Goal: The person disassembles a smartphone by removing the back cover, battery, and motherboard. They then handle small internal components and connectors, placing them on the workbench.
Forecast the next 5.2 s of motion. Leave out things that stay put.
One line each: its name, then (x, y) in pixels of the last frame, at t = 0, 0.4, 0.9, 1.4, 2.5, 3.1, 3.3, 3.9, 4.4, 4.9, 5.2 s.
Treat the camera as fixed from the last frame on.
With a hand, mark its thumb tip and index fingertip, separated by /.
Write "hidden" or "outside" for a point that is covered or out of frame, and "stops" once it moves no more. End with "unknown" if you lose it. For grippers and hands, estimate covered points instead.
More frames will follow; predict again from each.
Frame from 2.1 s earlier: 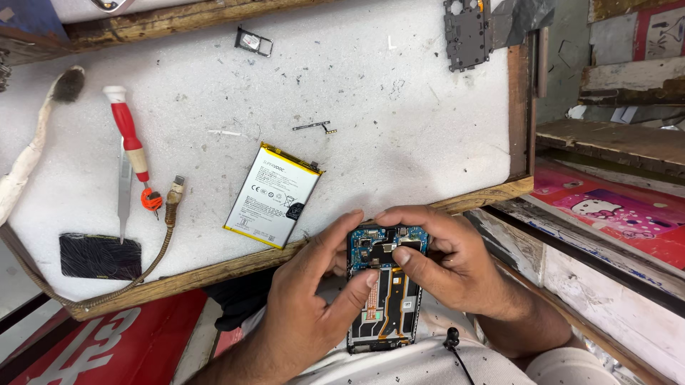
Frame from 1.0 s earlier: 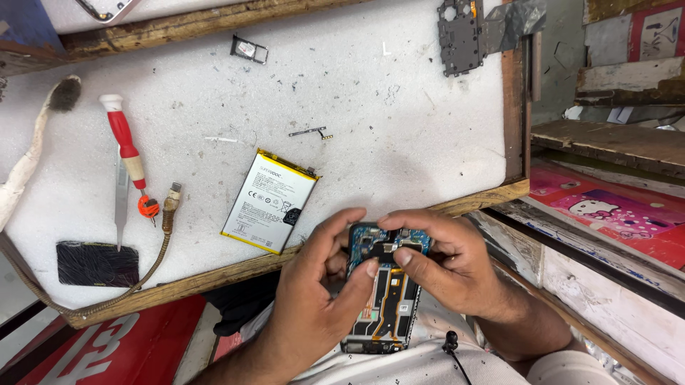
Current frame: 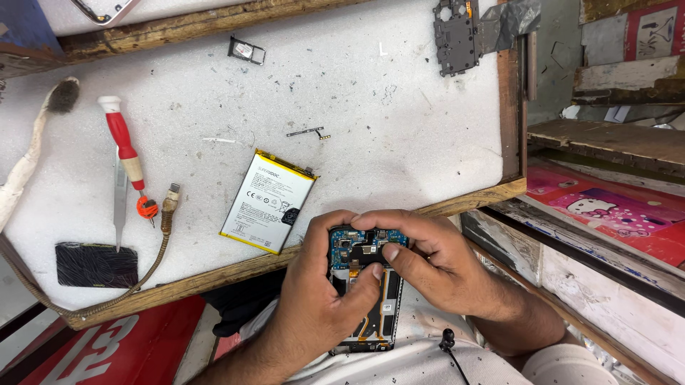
opened black smartphone: (366, 289) (372, 284) (350, 232) (349, 238) (368, 207) (380, 190) (380, 189) (386, 181) (377, 184) stops
white and yellow phone battery: (269, 202) (269, 202) (269, 202) (269, 202) (269, 202) (270, 191) (265, 192) (375, 194) (366, 195) stops
left hand: (374, 273)/(355, 220) (381, 271)/(358, 216) (366, 247)/(337, 188) (349, 208)/(345, 192) (395, 257)/(390, 196) (289, 230)/(258, 178) (289, 234)/(263, 183) (370, 237)/(395, 202) (373, 232)/(406, 200) (380, 233)/(406, 198) (381, 232)/(404, 196)
right hand: (391, 250)/(363, 223) (390, 246)/(372, 197) (394, 221)/(381, 187) (386, 233)/(373, 198) (411, 191)/(401, 156) (441, 168)/(431, 132) (444, 163)/(432, 129) (433, 164)/(421, 130) (422, 168)/(414, 131) (420, 168)/(410, 134) (425, 164)/(413, 131)

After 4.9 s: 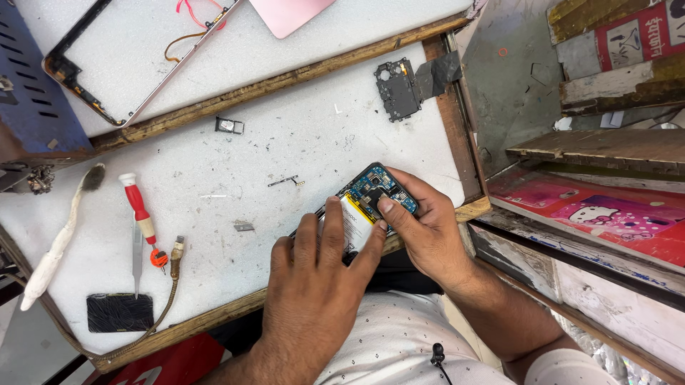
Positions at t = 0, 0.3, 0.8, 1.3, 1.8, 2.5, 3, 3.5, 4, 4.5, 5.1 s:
opened black smartphone: (352, 220) (354, 218) (354, 219) (359, 285) (348, 235) (327, 226) (333, 217) (334, 214) (334, 211) stops
white and yellow phone battery: (342, 230) (344, 229) (343, 226) (341, 293) hidden hidden hidden hidden hidden hidden hidden
left hand: (357, 264)/(376, 231) (360, 262)/(375, 229) (375, 253)/(355, 200) (377, 340)/(372, 246) (350, 263)/(335, 220) (345, 268)/(335, 155) (360, 261)/(332, 158) (368, 253)/(334, 170) (368, 254)/(325, 166) stops
right hand: (388, 203)/(378, 175) (391, 198)/(380, 171) (395, 205)/(386, 176) (420, 265)/(388, 225) (374, 241)/(374, 222) (357, 249)/(335, 209) (353, 240)/(336, 211) (364, 228)/(349, 205) (368, 225)/(358, 205) (370, 223)/(363, 203) (370, 219)/(363, 200)

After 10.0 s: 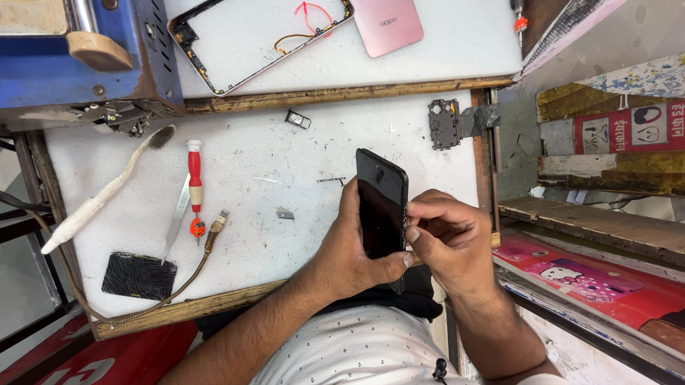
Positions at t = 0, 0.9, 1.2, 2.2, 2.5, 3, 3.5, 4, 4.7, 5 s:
right hand: (408, 230)/(408, 211) (422, 224)/(417, 202) (419, 233)/(416, 204) (415, 229)/(415, 203) (416, 229)/(415, 205) (413, 231)/(414, 204) (413, 230)/(414, 203) (413, 228)/(413, 202) (412, 228)/(413, 200) (411, 225)/(410, 197)

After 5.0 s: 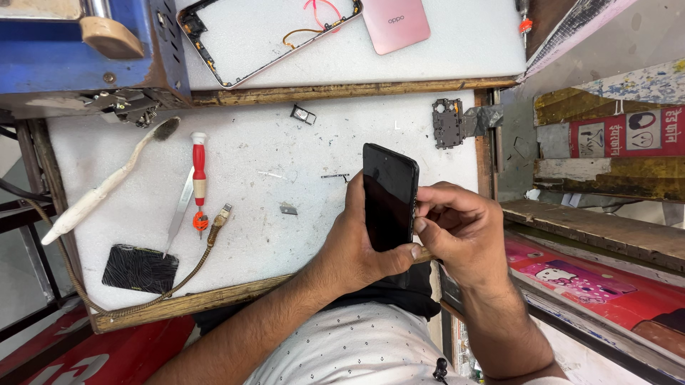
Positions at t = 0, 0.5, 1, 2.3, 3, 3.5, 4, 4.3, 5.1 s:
opened black smartphone: (389, 210) (385, 208) (387, 209) (394, 225) (394, 234) (394, 232) (384, 225) (384, 222) (382, 210)
left hand: (417, 253)/(374, 170) (418, 247)/(379, 167) (419, 243)/(383, 166) (430, 267)/(393, 176) (436, 282)/(392, 181) (427, 271)/(392, 185) (414, 259)/(382, 177) (412, 256)/(385, 179) (417, 247)/(378, 162)
right hand: (417, 222)/(417, 193) (413, 215)/(408, 186) (412, 211)/(405, 181) (417, 225)/(408, 191) (419, 237)/(408, 201) (417, 236)/(405, 203) (410, 229)/(403, 197) (410, 224)/(404, 192) (407, 210)/(398, 180)

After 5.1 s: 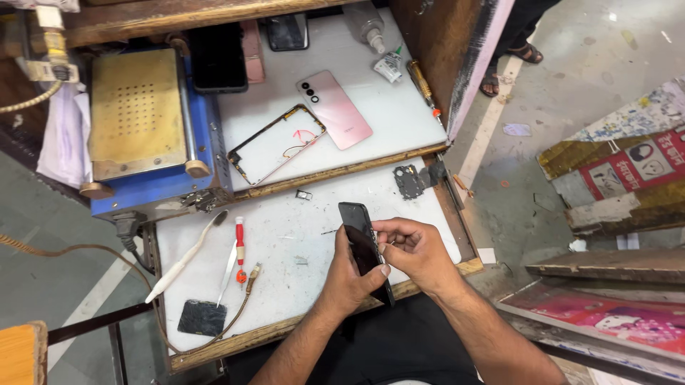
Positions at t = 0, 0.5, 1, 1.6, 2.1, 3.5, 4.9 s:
opened black smartphone: (364, 249) (364, 249) (346, 262) (365, 232) (373, 217) (364, 226) (380, 232)
white and yellow phone battery: hidden hidden (348, 272) (360, 243) hidden (358, 235) (224, 265)
left hand: (387, 269)/(358, 220) (389, 269)/(363, 223) (332, 266)/(373, 223) (339, 249)/(334, 232) (385, 228)/(389, 215) (375, 256)/(367, 251) (306, 256)/(302, 245)
right hand: (381, 247)/(372, 228) (382, 250)/(373, 228) (384, 225)/(376, 198) (390, 212)/(383, 213) (397, 210)/(384, 214) (391, 212)/(381, 216) (407, 200)/(377, 193)

